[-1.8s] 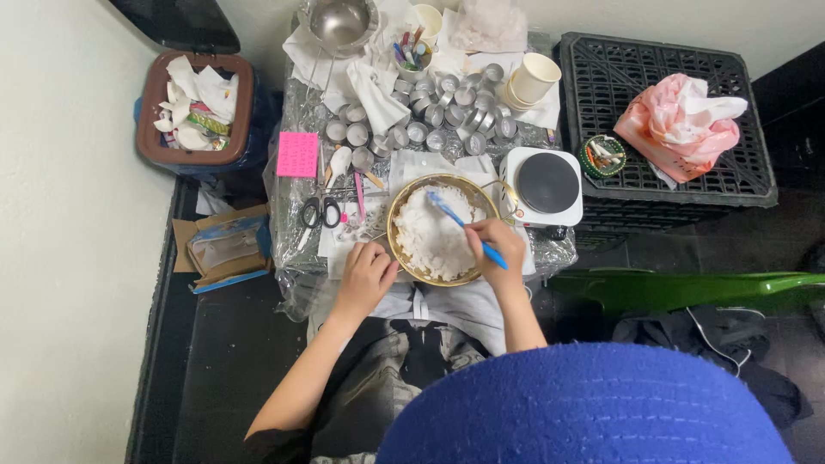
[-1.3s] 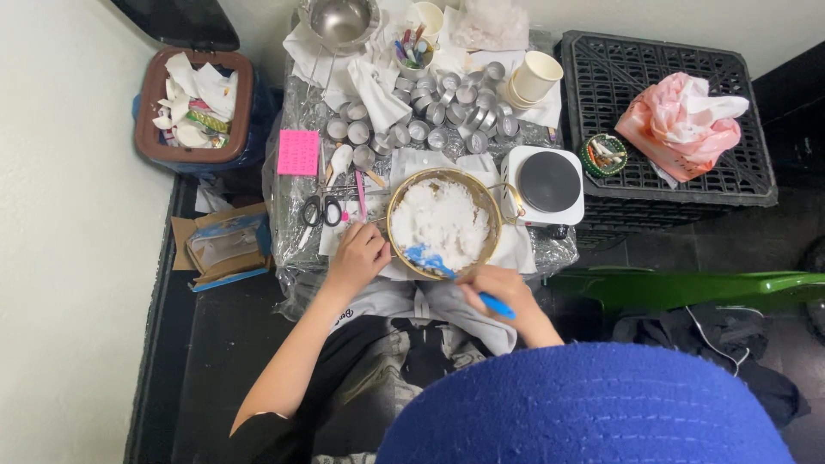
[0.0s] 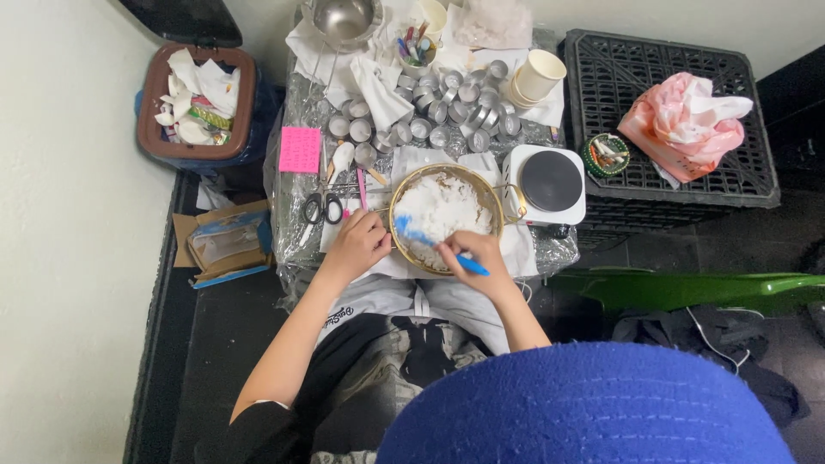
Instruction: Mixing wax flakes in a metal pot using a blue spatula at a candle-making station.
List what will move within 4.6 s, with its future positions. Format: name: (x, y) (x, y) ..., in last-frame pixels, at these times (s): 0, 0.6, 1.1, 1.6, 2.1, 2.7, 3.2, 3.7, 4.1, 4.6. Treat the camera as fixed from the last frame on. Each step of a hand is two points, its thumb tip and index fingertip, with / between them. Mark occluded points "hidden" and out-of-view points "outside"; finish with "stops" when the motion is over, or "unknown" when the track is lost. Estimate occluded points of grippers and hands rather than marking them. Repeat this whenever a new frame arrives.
blue spatula: (441, 247) (465, 205) (460, 205) (464, 202) (474, 190) (483, 194) (453, 229) (452, 223) (458, 221) (441, 202)
right hand: (439, 246)/(450, 256) (464, 207)/(473, 206) (461, 204)/(469, 205) (466, 195)/(472, 199) (471, 182)/(479, 185) (493, 183)/(497, 188) (454, 232)/(464, 233) (451, 223)/(458, 225) (460, 217)/(466, 220) (441, 196)/(447, 199)

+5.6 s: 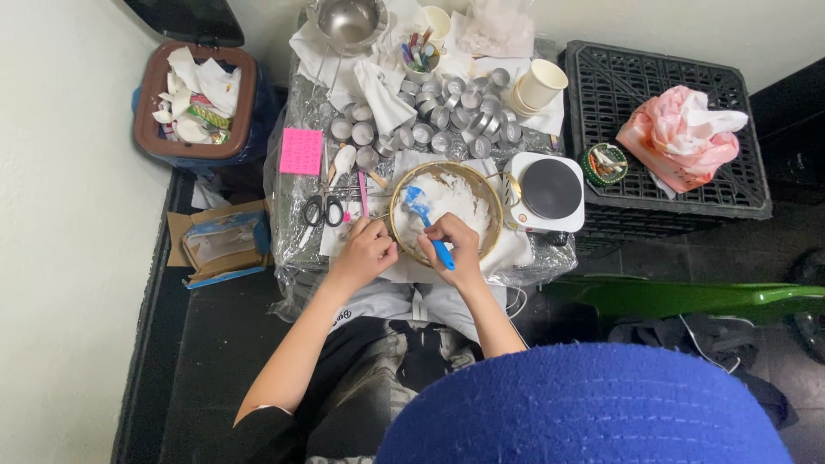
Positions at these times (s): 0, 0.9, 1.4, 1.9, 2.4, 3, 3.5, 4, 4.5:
blue spatula: (429, 227) (441, 238) (503, 225) (503, 249) (486, 210) (438, 253) (475, 213) (459, 239) (469, 205)
left hand: (394, 247)/(385, 251) (379, 205)/(383, 191) (424, 209)/(419, 205) (453, 297)/(460, 285) (491, 288)/(505, 266) (424, 295)/(411, 293) (385, 255)/(362, 229) (384, 260)/(369, 236) (382, 252)/(371, 226)
right hand: (424, 231)/(440, 237) (441, 238)/(455, 248) (503, 220)/(509, 234) (506, 246)/(521, 256) (491, 203)/(493, 213) (436, 248)/(443, 258) (480, 204)/(472, 220) (465, 228)/(459, 246) (471, 187)/(478, 206)

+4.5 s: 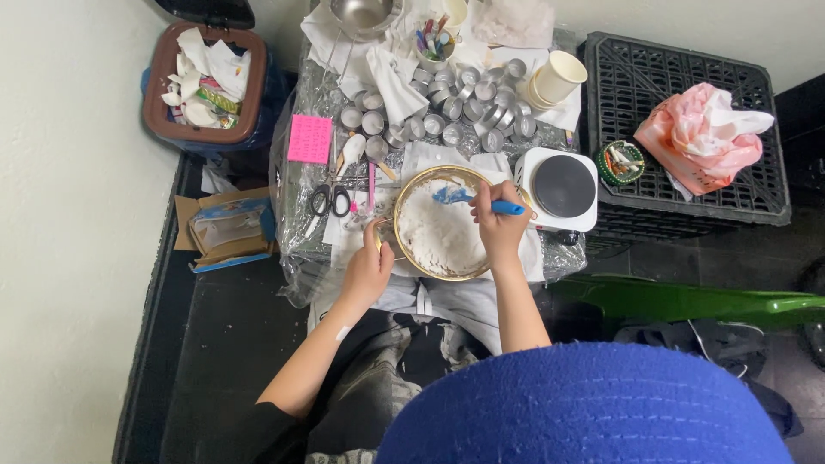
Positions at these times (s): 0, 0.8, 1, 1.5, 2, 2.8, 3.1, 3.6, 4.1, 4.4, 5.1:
blue spatula: (477, 201) (478, 201) (465, 198) (461, 198) (458, 197) (478, 191) (470, 193) (479, 189) (497, 187) (498, 194) (488, 188)
right hand: (481, 183)/(486, 203) (479, 193)/(480, 204) (459, 190)/(461, 200) (459, 184)/(459, 195) (462, 181)/(466, 195) (483, 171)/(480, 191) (470, 174)/(470, 192) (479, 166)/(480, 185) (497, 165)/(494, 184) (497, 173)/(493, 192) (488, 170)/(488, 187)

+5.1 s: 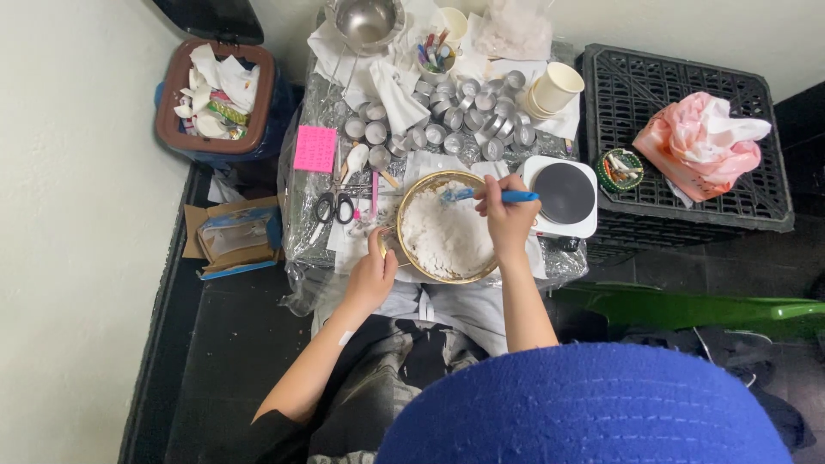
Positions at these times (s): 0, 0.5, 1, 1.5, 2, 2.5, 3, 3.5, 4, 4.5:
blue spatula: (489, 195) (515, 209) (428, 241) (502, 245) (449, 264) (486, 224) (508, 266) (441, 270) (447, 237) (499, 264)
left hand: (393, 253)/(379, 228) (393, 250)/(379, 224) (383, 232)/(373, 211) (396, 195)/(387, 195) (426, 153)/(429, 146) (485, 284)/(474, 272) (420, 310)/(436, 305) (391, 264)/(378, 232) (382, 220)/(377, 200) (403, 183)/(409, 170)
right hand: (488, 177)/(489, 193) (514, 201)/(515, 205) (425, 251)/(424, 249) (510, 236)/(501, 249) (454, 272)/(451, 278) (495, 222)/(485, 229) (518, 259)/(508, 275) (445, 275)/(438, 285) (448, 241)/(440, 246) (504, 260)/(495, 274)

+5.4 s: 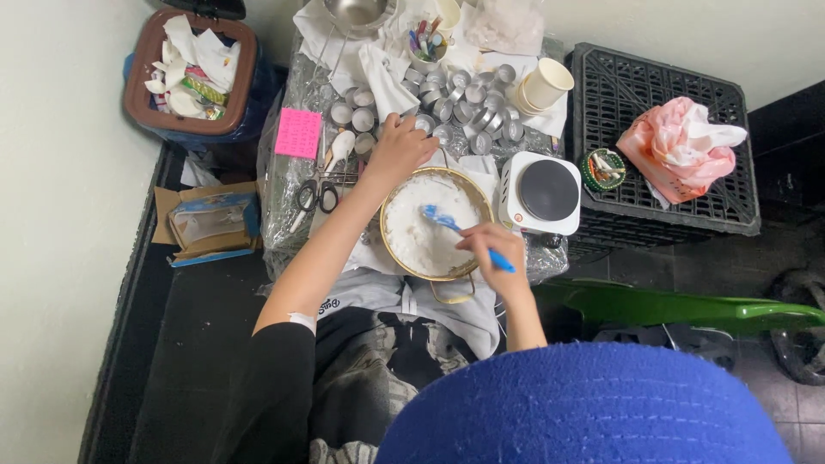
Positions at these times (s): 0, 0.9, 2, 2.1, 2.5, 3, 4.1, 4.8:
blue spatula: (467, 236) (440, 221) (470, 204) (449, 207) (436, 263) (436, 235) (498, 231) (489, 221)
left hand: (434, 151)/(431, 147) (452, 302)/(465, 283) (426, 299)/(407, 297) (422, 290)/(404, 293) (404, 275)/(392, 281) (398, 262)/(386, 270) (397, 160)/(390, 155) (390, 161)/(386, 160)
right hand: (472, 239)/(463, 246) (447, 213)/(436, 223) (480, 192)/(464, 204) (456, 200)/(446, 214) (437, 265)/(441, 276) (431, 243)/(435, 256) (511, 221)/(495, 244) (497, 219)/(484, 240)

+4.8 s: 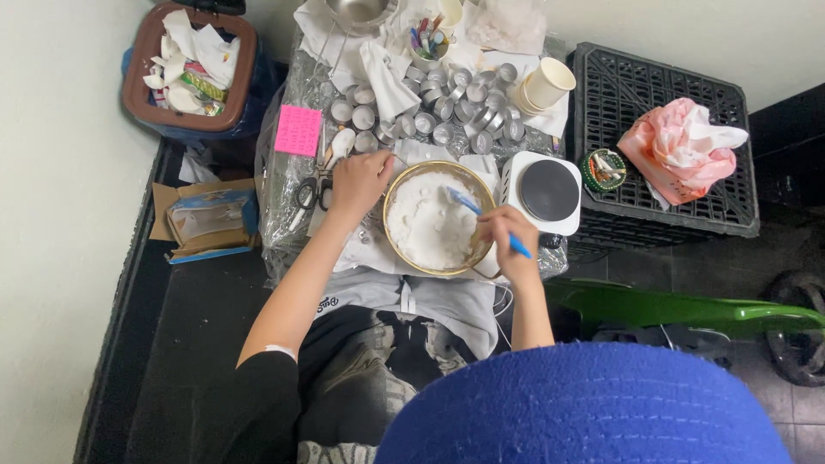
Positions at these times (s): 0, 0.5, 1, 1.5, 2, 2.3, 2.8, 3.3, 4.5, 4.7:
blue spatula: (490, 220) (500, 243) (481, 241) (457, 260) (468, 278) (459, 229) (482, 251) (501, 252) (478, 244) (447, 221)
left hand: (391, 161)/(388, 159) (370, 237)/(361, 221) (415, 285)/(397, 284) (430, 294)/(416, 294) (435, 294)/(422, 294) (437, 294)/(430, 294) (435, 291)/(427, 292) (428, 289)/(425, 289) (375, 193)/(375, 169) (402, 157)/(407, 147)
right hand: (498, 219)/(485, 239) (504, 239)/(493, 254) (484, 233)/(474, 252) (457, 261)/(460, 275) (472, 270)/(474, 293) (450, 232)/(456, 246) (476, 254)/(479, 273) (507, 250)/(498, 273) (482, 248)/(488, 270) (443, 228)/(445, 241)

